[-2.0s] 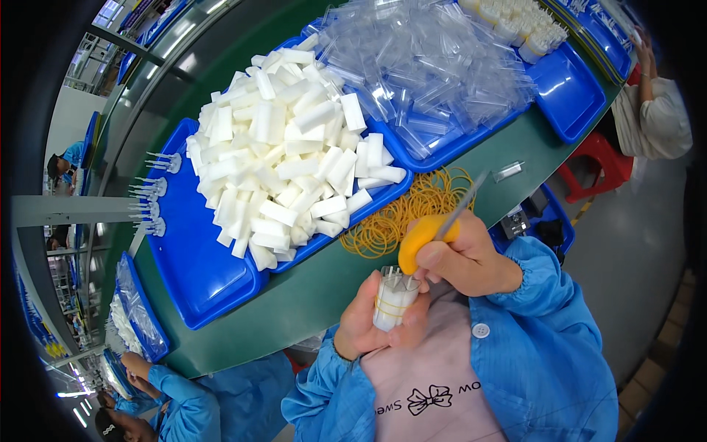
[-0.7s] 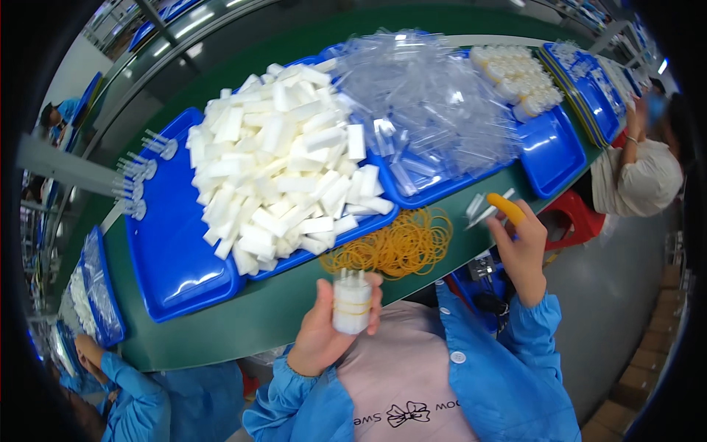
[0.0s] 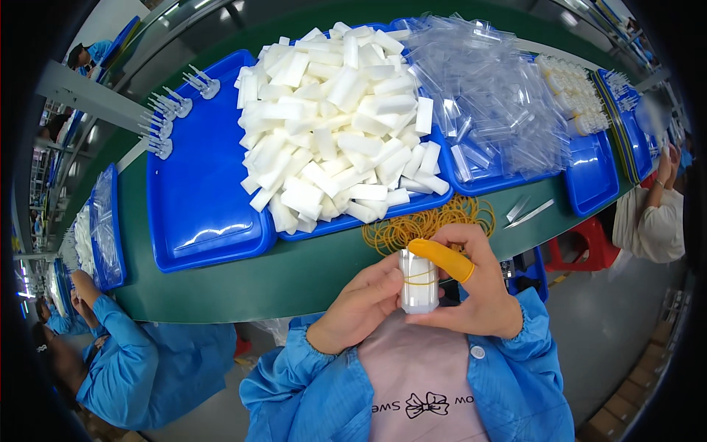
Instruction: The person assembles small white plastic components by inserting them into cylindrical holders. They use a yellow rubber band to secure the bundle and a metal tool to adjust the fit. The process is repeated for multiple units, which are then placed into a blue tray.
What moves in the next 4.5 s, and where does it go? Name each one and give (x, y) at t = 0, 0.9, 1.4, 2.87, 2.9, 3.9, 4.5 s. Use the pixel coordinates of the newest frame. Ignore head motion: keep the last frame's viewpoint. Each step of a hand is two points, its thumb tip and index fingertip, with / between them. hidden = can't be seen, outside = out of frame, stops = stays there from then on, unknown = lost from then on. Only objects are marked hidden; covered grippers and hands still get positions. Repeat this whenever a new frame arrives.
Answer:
rubber-banded white cylinder bundle: (419, 281) (413, 278) (410, 272) (417, 269) (416, 272) (427, 298) (547, 246)
left hand: (395, 268)/(429, 255) (402, 281)/(423, 248) (402, 278)/(412, 243) (400, 264)/(424, 244) (400, 263)/(422, 242) (413, 304)/(436, 261) (417, 280)/(430, 244)
right hand: (417, 313)/(421, 250) (411, 315)/(418, 249) (414, 315)/(419, 240) (412, 303)/(421, 240) (411, 302)/(421, 240) (436, 329)/(427, 246) (552, 271)/(564, 225)

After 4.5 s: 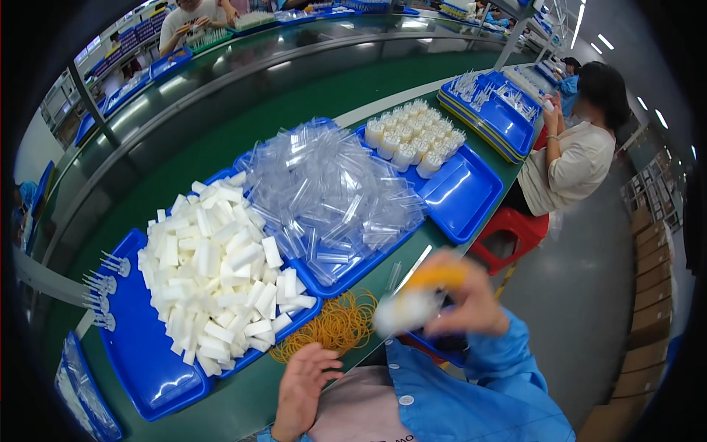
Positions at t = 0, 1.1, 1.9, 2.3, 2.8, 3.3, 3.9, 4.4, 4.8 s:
rubber-banded white cylinder bundle: (404, 312) (433, 165) hidden hidden hidden hidden hidden hidden hidden
white pronged holder: (118, 265) (118, 265) (118, 265) (118, 265) (112, 256) (161, 382) (317, 392) (309, 391) (311, 393)
white foam piece: (272, 252) (272, 252) (272, 252) (272, 252) (281, 254) (356, 304) (330, 332) (325, 351) (323, 378)
left hand: (307, 381)/(318, 346) (205, 411)/(211, 392) (122, 288)/(119, 282) (128, 276)/(121, 266) (125, 261)/(116, 258) (173, 392)/(154, 372) (317, 409)/(309, 394) (309, 408)/(298, 384) (306, 404)/(300, 388)
right hand: (422, 326)/(414, 286) (444, 176)/(446, 159) (307, 268)/(286, 252) (285, 261)/(281, 233) (282, 267)/(279, 249) (365, 296)/(348, 286) (336, 315)/(321, 303) (330, 332)/(325, 326) (328, 362)/(327, 352)

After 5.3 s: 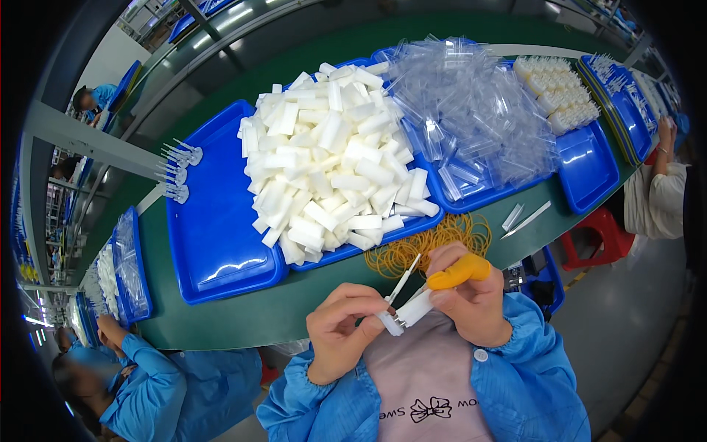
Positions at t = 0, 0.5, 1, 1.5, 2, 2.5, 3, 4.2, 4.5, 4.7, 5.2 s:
white pronged holder: (399, 312) (395, 309) (399, 316) (387, 298) (370, 293) (401, 308) (404, 311) (401, 303) (389, 296) (388, 295) (396, 311)
white foam piece: (415, 308) (415, 294) (415, 307) (401, 282) (385, 279) (415, 300) (418, 306) (419, 291) (404, 284) (402, 283) (410, 302)
white foam piece: (424, 207) (424, 207) (424, 207) (424, 207) (433, 208) (432, 242) (437, 246) (404, 284) (393, 278) hidden hidden
white foam piece: hidden hidden hidden hidden hidden (414, 198) (414, 198) (414, 198) (414, 198) (417, 218) (420, 255)
left hand: (383, 321)/(384, 304) (388, 325)/(385, 298) (392, 327)/(388, 308) (380, 313)/(373, 291) (365, 308)/(356, 287) (392, 327)/(392, 310) (393, 331)/(399, 317) (399, 320)/(387, 294) (386, 312)/(378, 292) (383, 312)/(376, 292) (385, 324)/(385, 311)
right hand: (424, 302)/(432, 286) (432, 283)/(426, 266) (428, 294)/(424, 281) (442, 256)/(439, 227) (445, 214)/(446, 198) (447, 219)/(428, 220) (448, 220)/(430, 210) (424, 263)/(411, 249) (429, 206)/(428, 187) (428, 227)/(432, 210) (435, 258)/(430, 242)

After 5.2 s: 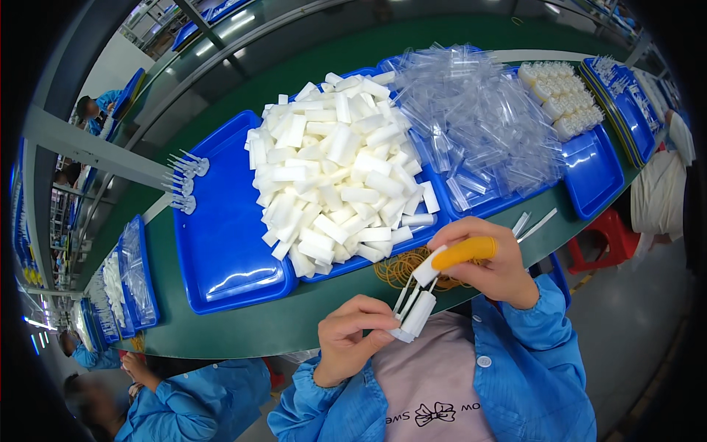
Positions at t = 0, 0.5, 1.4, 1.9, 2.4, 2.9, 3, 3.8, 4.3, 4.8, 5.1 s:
white pronged holder: (407, 323) (412, 324) (394, 331) (377, 331) (383, 330) (387, 326) (393, 327) (395, 320) (362, 307) (350, 311) (331, 314)
white foam piece: (430, 267) (440, 288) (407, 318) hidden hidden hidden hidden hidden hidden hidden hidden
white foam piece: (370, 253) (370, 253) (371, 251) (396, 260) (405, 265) (409, 282) (412, 283) (399, 305) (367, 292) (352, 293) (330, 295)
white foam piece: (380, 248) (380, 248) (380, 248) (380, 248) (380, 248) (380, 248) (380, 248) (380, 248) (389, 247) (379, 269) (375, 275)
left hand: (395, 334)/(395, 322) (396, 347)/(412, 336) (386, 343)/(378, 326) (364, 341)/(360, 333) (375, 348)/(380, 345) (375, 353)/(391, 347) (379, 355)/(394, 348) (390, 330)/(379, 308) (352, 318)/(346, 308) (338, 317)/(332, 313) (320, 321)/(311, 317)
right hand: (444, 270)/(440, 255) (453, 273)/(441, 257) (389, 270)/(381, 250) (416, 259)/(414, 247) (425, 260)/(418, 251) (420, 276)/(412, 259) (424, 280)/(410, 255) (413, 314)/(411, 292) (408, 256)/(409, 238) (393, 287)/(389, 260) (389, 297)/(380, 285)

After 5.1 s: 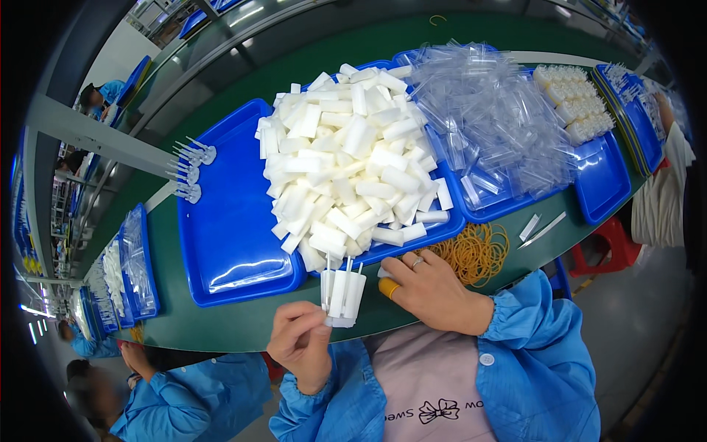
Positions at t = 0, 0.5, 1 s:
white pronged holder: (340, 311) (357, 322) (404, 327)
white foam piece: (340, 292) (362, 306) hidden
white foam piece: (386, 272) (440, 240) (437, 279)
left hand: (328, 318)/(320, 314) (347, 330)/(341, 325) (388, 345)/(405, 343)
right hand: (399, 294)/(389, 282) (447, 248)/(440, 222) (444, 263)/(432, 264)

